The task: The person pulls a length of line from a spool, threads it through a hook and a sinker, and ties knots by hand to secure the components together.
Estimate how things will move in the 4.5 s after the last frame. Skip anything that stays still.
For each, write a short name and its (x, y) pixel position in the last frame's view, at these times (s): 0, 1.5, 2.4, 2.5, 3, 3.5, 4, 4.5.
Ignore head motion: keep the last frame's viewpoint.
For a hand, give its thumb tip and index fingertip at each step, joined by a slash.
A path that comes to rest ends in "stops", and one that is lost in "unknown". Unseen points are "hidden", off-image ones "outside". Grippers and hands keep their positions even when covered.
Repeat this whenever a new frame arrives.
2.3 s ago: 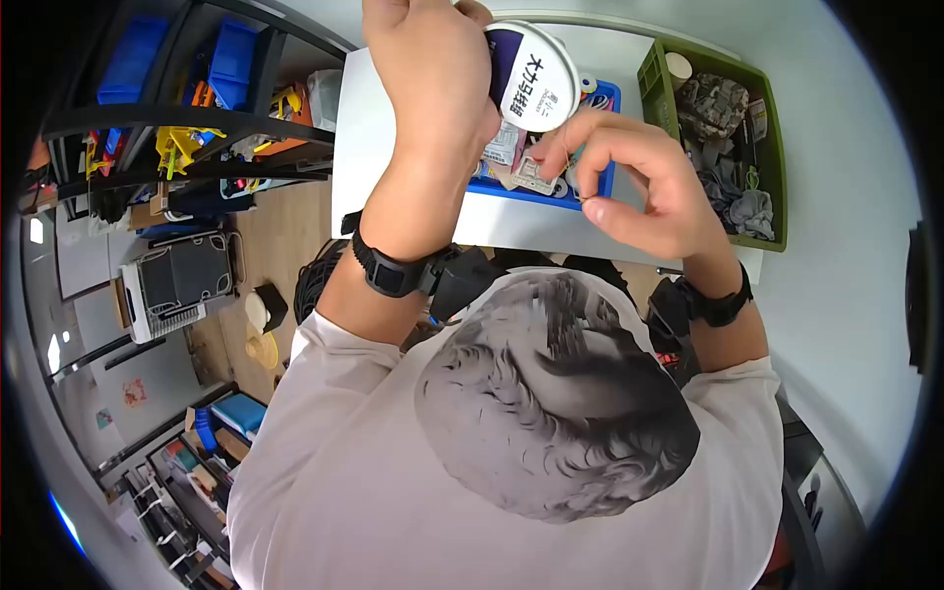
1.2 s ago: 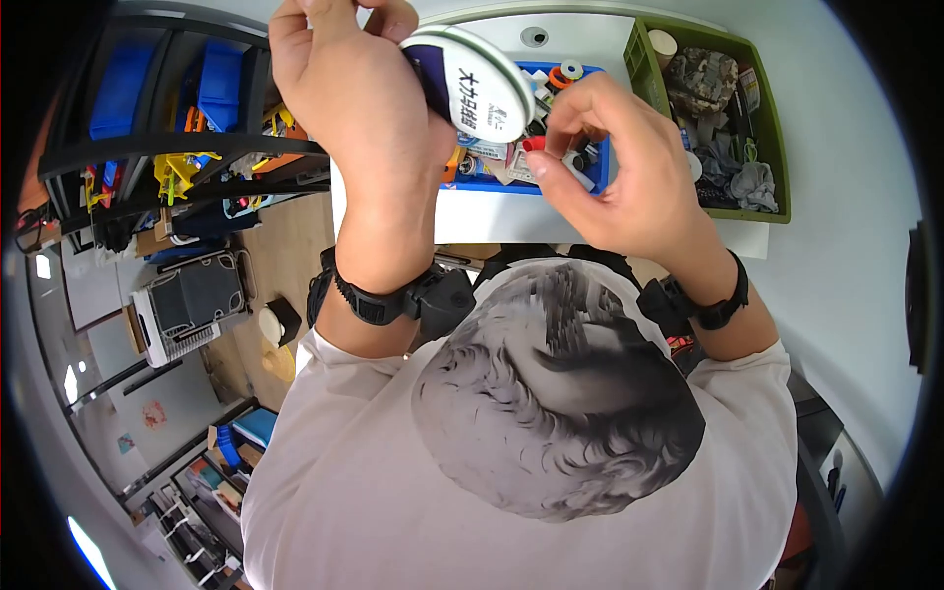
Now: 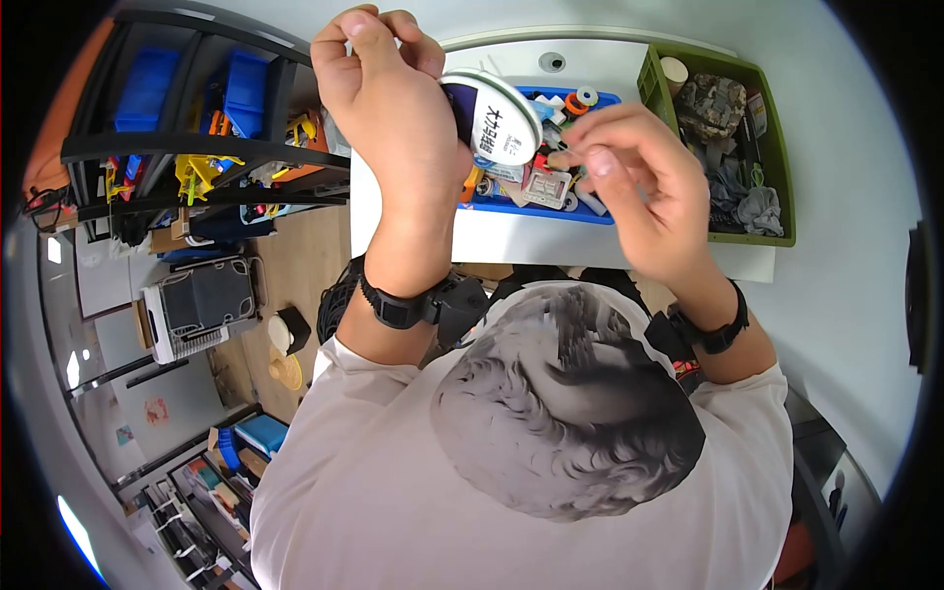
white round line spool with purple label: (491, 118) hidden hidden hidden (424, 158) (304, 91) (223, 240) (438, 48)
fishing line rig with hooks and sinker: (568, 159) hidden hidden hidden (397, 74) outside (193, 173) outside
left hand: (344, 18)/(374, 19) (469, 93)/(475, 100) (480, 55)/(489, 57) (432, 34)/(454, 35) unknown
right hand: (591, 152)/(574, 147) (649, 172)/(652, 179) (626, 145)/(622, 139) (644, 129)/(636, 118) unknown

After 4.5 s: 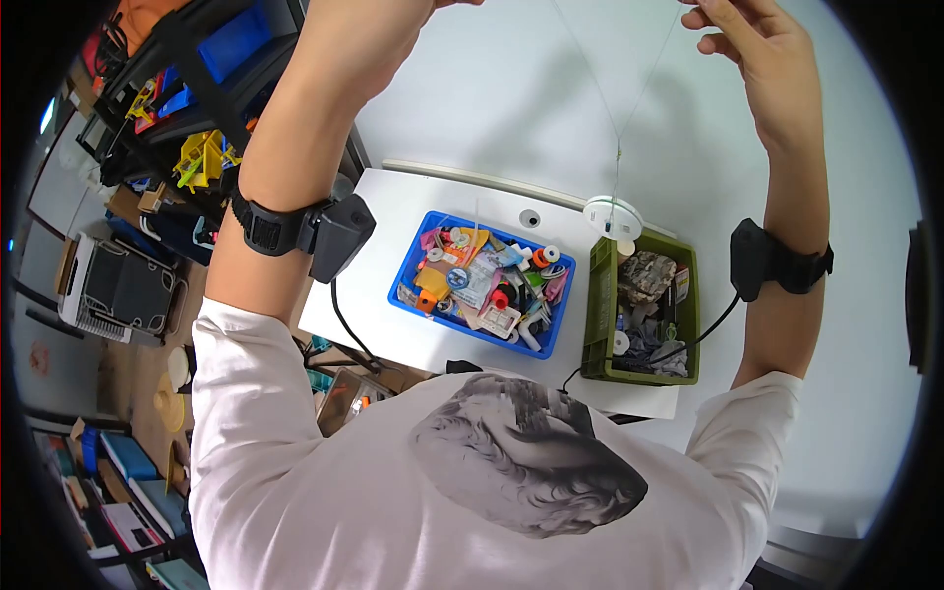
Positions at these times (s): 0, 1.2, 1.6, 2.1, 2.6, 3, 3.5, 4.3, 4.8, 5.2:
white round line spool with purple label: (612, 218) (515, 161) (551, 236) (481, 183) (456, 233) (459, 182) (509, 236) (504, 230) (498, 278) (497, 258)
fishing line rig with hooks and sinker: (618, 147) (578, 85) (564, 146) (487, 134) (469, 152) (479, 117) (518, 147) (529, 99) (529, 176) (508, 185)
right hand: outside outside outside outside outside outside outside outside outside (612, 68)/(590, 62)

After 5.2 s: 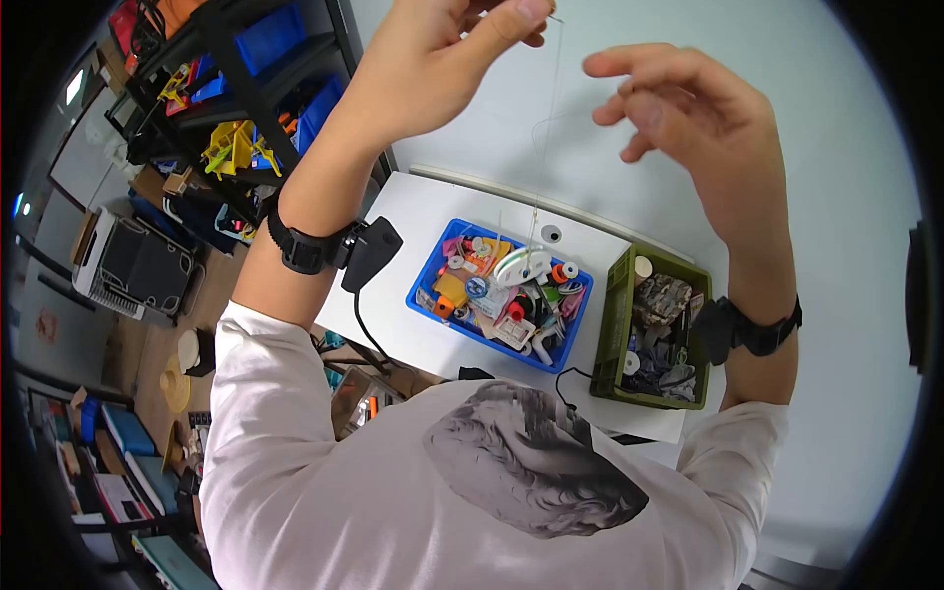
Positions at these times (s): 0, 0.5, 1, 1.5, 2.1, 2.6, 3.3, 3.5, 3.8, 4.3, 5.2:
white round line spool with purple label: (522, 267) (491, 218) (513, 235) (591, 269) (547, 256) (580, 230) (556, 242) (583, 237) (564, 225) (546, 225) (434, 223)
fishing line rig with hooks and sinker: (537, 199) (511, 181) (549, 186) (598, 185) (582, 182) (614, 166) (597, 151) (614, 135) (651, 133) (700, 166) (572, 222)
left hand: (541, 4)/(538, 15) (487, 14)/(495, 34) outside outside outside outside (598, 213)/(587, 155) (594, 247)/(574, 217) (579, 236)/(554, 207) (565, 234)/(560, 203) (435, 184)/(451, 186)
right hand: (640, 95)/(620, 88) (675, 237)/(668, 219) (841, 223)/(817, 190) unknown

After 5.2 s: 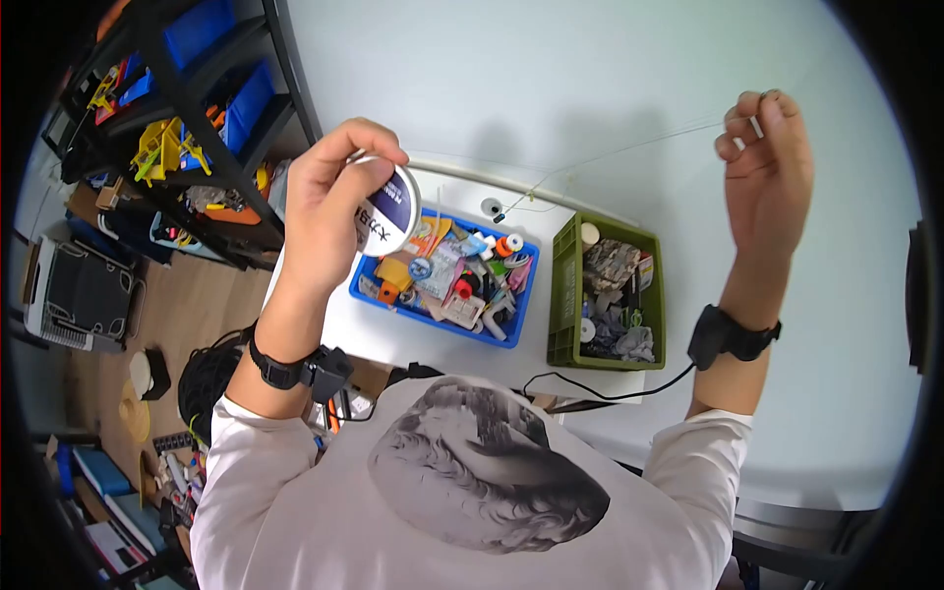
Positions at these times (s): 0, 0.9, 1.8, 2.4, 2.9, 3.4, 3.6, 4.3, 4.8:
white round line spool with purple label: (381, 205) (530, 311) (507, 310) (419, 298) (432, 326) (436, 342) (423, 346) (411, 347) (411, 346)
fishing line rig with hooks and sinker: (531, 193) (582, 291) (532, 297) (479, 316) (450, 325) (457, 337) (447, 340) stops
left hand: (380, 161)/(398, 162) (574, 307)/(567, 286) (521, 299)/(520, 294) (436, 285)/(434, 282) (433, 306)/(434, 304) (433, 320)/(434, 321) (421, 326)/(420, 327) (402, 332)/(402, 332) (407, 328)/(407, 328)
right hand: (777, 113)/(760, 98) (589, 298)/(589, 280) (571, 303)/(568, 300) (577, 360)/(576, 361) (528, 382)/(526, 380) (469, 453)/(469, 453) (455, 496)/(457, 492) (451, 482)/(446, 471) (460, 405)/(459, 387)

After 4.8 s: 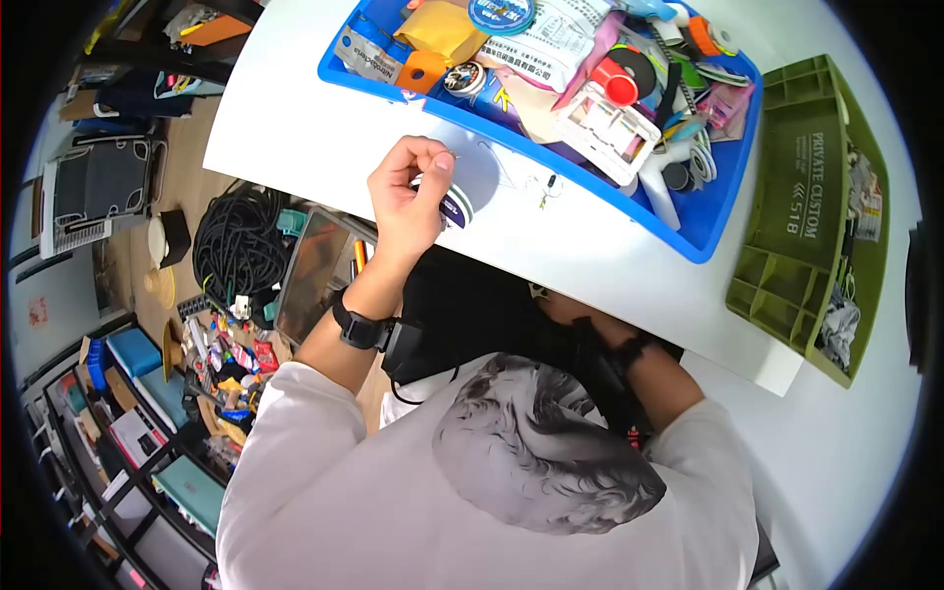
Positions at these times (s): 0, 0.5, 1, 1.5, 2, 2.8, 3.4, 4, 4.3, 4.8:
white round line spool with purple label: (445, 204) (470, 326) (430, 278) (379, 227) (340, 202) (344, 152) stops
fishing line rig with hooks and sinker: (543, 190) (542, 222) (529, 222) (482, 184) (508, 203) (500, 180) (492, 184) (498, 179) (501, 178) (506, 177)
left hand: (447, 156)/(447, 157) (514, 283)/(513, 275) (475, 227)/(472, 216) (398, 177)/(394, 181) (353, 154)/(352, 163) (371, 120)/(354, 116) (412, 178)/(413, 137) (406, 181)/(415, 146) stops
right hand: (538, 309)/(543, 276) (523, 294)/(527, 262) (572, 263)/(573, 250) (485, 230)/(496, 197) (517, 219)/(532, 221) (592, 242)/(596, 238) (614, 255)/(611, 248) (644, 259)/(641, 252) (662, 268)/(660, 260) (676, 276)/(678, 270)

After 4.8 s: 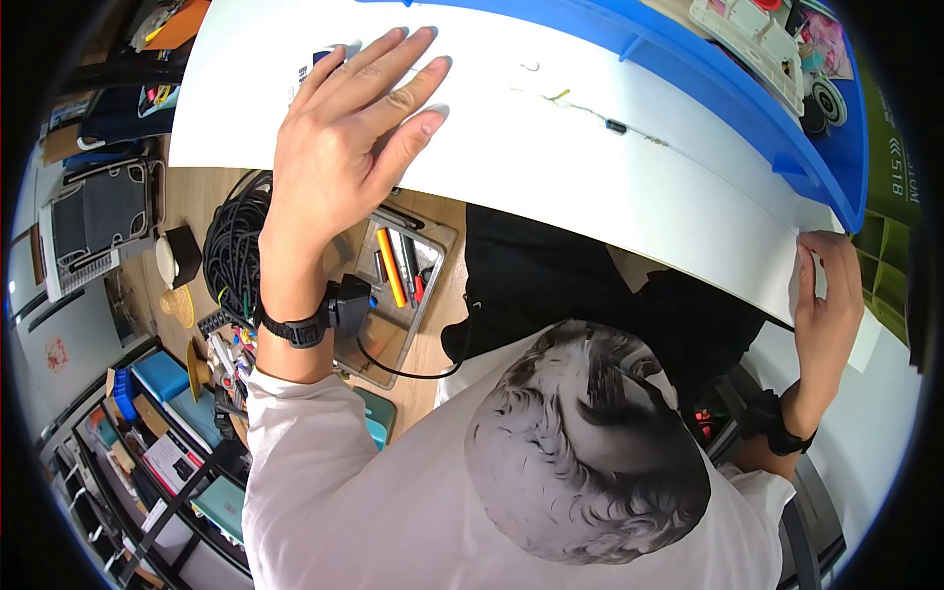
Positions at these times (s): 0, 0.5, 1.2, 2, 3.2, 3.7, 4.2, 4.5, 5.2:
fishing line rig with hooks and sinker: (588, 111) (584, 111) (568, 108) (590, 113) (560, 122) (562, 136) (526, 125) (532, 119) (537, 108)
left hand: (434, 118)/(443, 67) (508, 87)/(505, 59) (521, 103)/(509, 85) (522, 107)/(508, 83) (544, 155)/(530, 135) (539, 189)/(528, 174) (501, 87)/(489, 69) (504, 105)/(495, 72) (483, 107)/(486, 84)
right hand: (807, 248)/(810, 241) (735, 235)/(740, 213) (613, 170)/(609, 120) (658, 151)/(663, 140) (581, 173)/(585, 136) (584, 179)/(582, 150) (563, 156)/(560, 138) (569, 145)/(571, 132) (578, 139)/(584, 128)

